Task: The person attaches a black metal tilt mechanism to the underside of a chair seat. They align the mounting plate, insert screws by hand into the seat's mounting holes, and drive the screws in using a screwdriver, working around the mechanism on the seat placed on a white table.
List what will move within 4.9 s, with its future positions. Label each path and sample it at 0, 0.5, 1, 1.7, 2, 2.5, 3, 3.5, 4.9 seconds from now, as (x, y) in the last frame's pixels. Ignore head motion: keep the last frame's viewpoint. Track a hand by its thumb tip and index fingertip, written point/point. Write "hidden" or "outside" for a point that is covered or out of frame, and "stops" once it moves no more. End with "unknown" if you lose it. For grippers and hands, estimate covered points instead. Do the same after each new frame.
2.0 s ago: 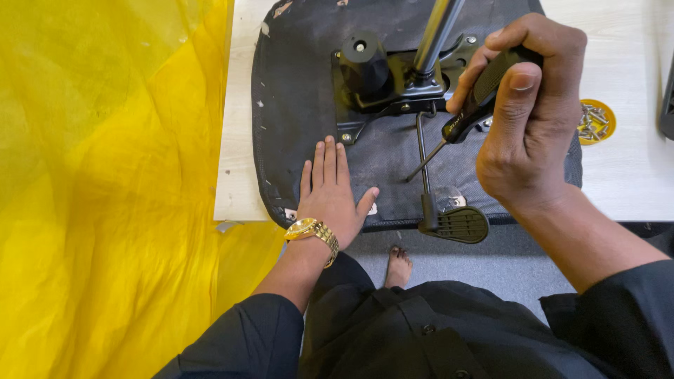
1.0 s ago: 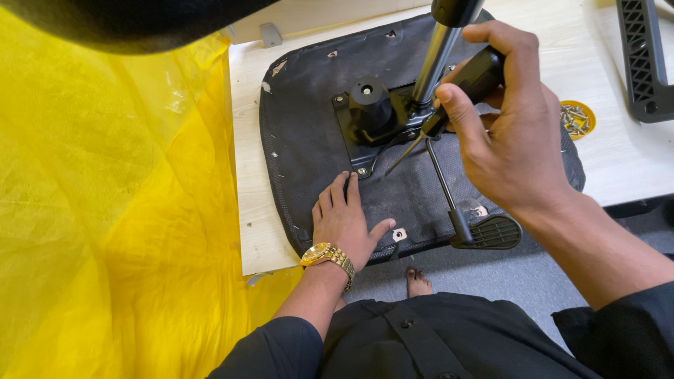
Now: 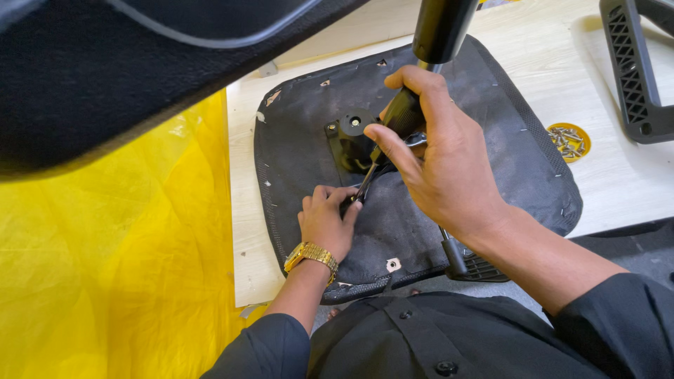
black-handled screwdriver: (394, 128) (376, 134) (402, 138) (374, 142) (333, 128) (337, 155) (356, 144) (343, 140) (333, 161)
left hand: (358, 207)/(356, 194) (355, 199)/(351, 193) (342, 201)/(351, 191) (352, 202)/(349, 195) (352, 201)/(348, 194) (350, 201)/(347, 197) (351, 199)/(347, 198) (349, 199)/(348, 190) (362, 192)/(357, 198)
right hand: (373, 130)/(395, 81) (357, 154)/(370, 102) (402, 128)/(421, 88) (355, 142)/(368, 101) (325, 132)/(320, 90) (341, 121)/(327, 117) (357, 112)/(343, 107) (353, 109)/(341, 118) (350, 40)/(312, 121)

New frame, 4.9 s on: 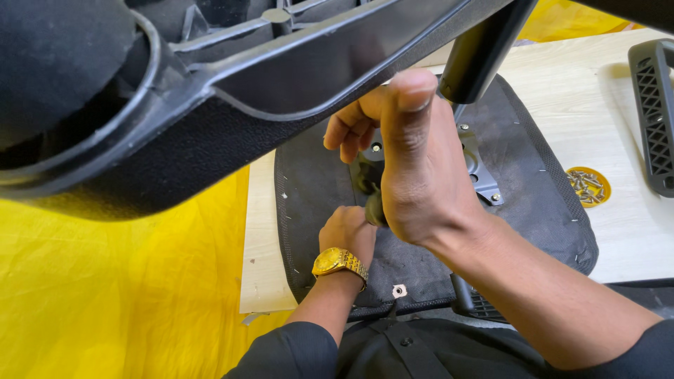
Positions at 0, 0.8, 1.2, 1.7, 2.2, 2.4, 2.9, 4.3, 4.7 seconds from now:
black-handled screwdriver: (376, 208) (375, 224) (343, 222) (324, 226) (357, 228) (379, 217) (387, 171) (353, 179) (353, 194)
left hand: (375, 216)/(369, 222) (379, 217)/(370, 224) (383, 220)/(372, 227) (391, 226)/(377, 233) (389, 231)/(374, 232) (385, 241)/(379, 234) (371, 236)/(366, 227) (366, 237)/(360, 233) (365, 237)/(363, 228)
right hand: (432, 122)/(347, 157) (405, 103)/(330, 162) (346, 114)/(318, 159) (298, 116)/(319, 154) (351, 174)/(367, 193) (382, 168)/(391, 182) (369, 173)/(386, 135) (365, 172)/(351, 147) (363, 179)/(349, 166)

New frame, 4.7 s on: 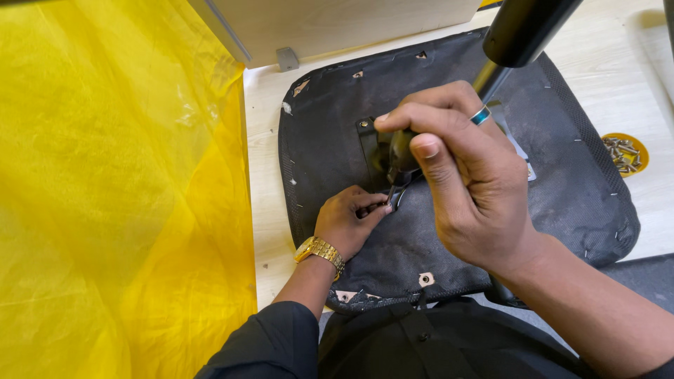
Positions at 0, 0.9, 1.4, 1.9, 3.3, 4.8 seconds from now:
black-handled screwdriver: (401, 158) (406, 122) (414, 121) (411, 137) (402, 126) (409, 129)
right hand: (416, 139)/(394, 126) (415, 116)/(409, 78) (406, 125)/(411, 87) (426, 117)/(411, 102) (419, 108)/(394, 88) (427, 115)/(407, 87)

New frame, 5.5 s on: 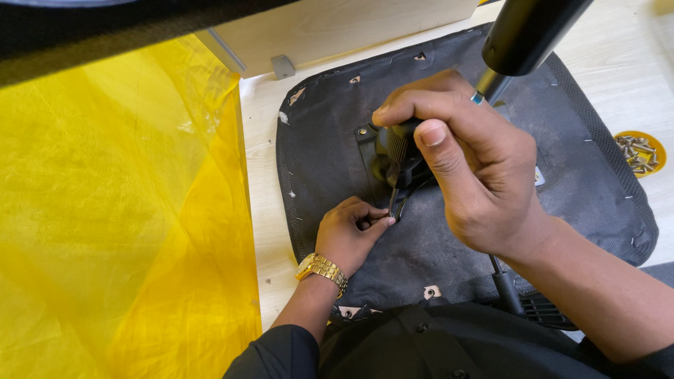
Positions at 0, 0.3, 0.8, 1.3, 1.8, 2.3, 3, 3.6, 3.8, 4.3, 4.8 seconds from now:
black-handled screwdriver: (402, 153) (406, 146) (429, 144) (443, 144) (398, 186) (373, 194) (371, 198) (374, 199) (376, 200) (396, 193) (412, 183)
left hand: (390, 221)/(384, 217) (387, 225)/(388, 207) (388, 222)/(387, 213) (386, 220)/(388, 209) (387, 220)/(380, 214) (382, 220)/(374, 220) (383, 220)/(375, 218) (382, 217)/(371, 220) (380, 216)/(369, 219) (383, 217)/(381, 207) (386, 218)/(383, 209)
right hand: (426, 133)/(397, 120) (424, 117)/(399, 99) (439, 115)/(443, 85) (429, 140)/(410, 100) (378, 202)/(369, 148) (376, 210)/(366, 178) (378, 213)/(366, 181) (378, 214)/(363, 184) (380, 213)/(365, 185) (387, 202)/(391, 159) (397, 198)/(400, 161)

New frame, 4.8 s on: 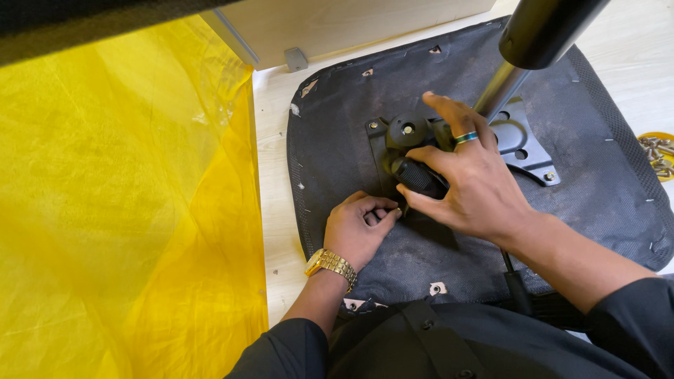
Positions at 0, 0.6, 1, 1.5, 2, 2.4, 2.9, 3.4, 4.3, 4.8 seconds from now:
right hand: (408, 194)/(412, 157) (408, 208)/(409, 172) stops

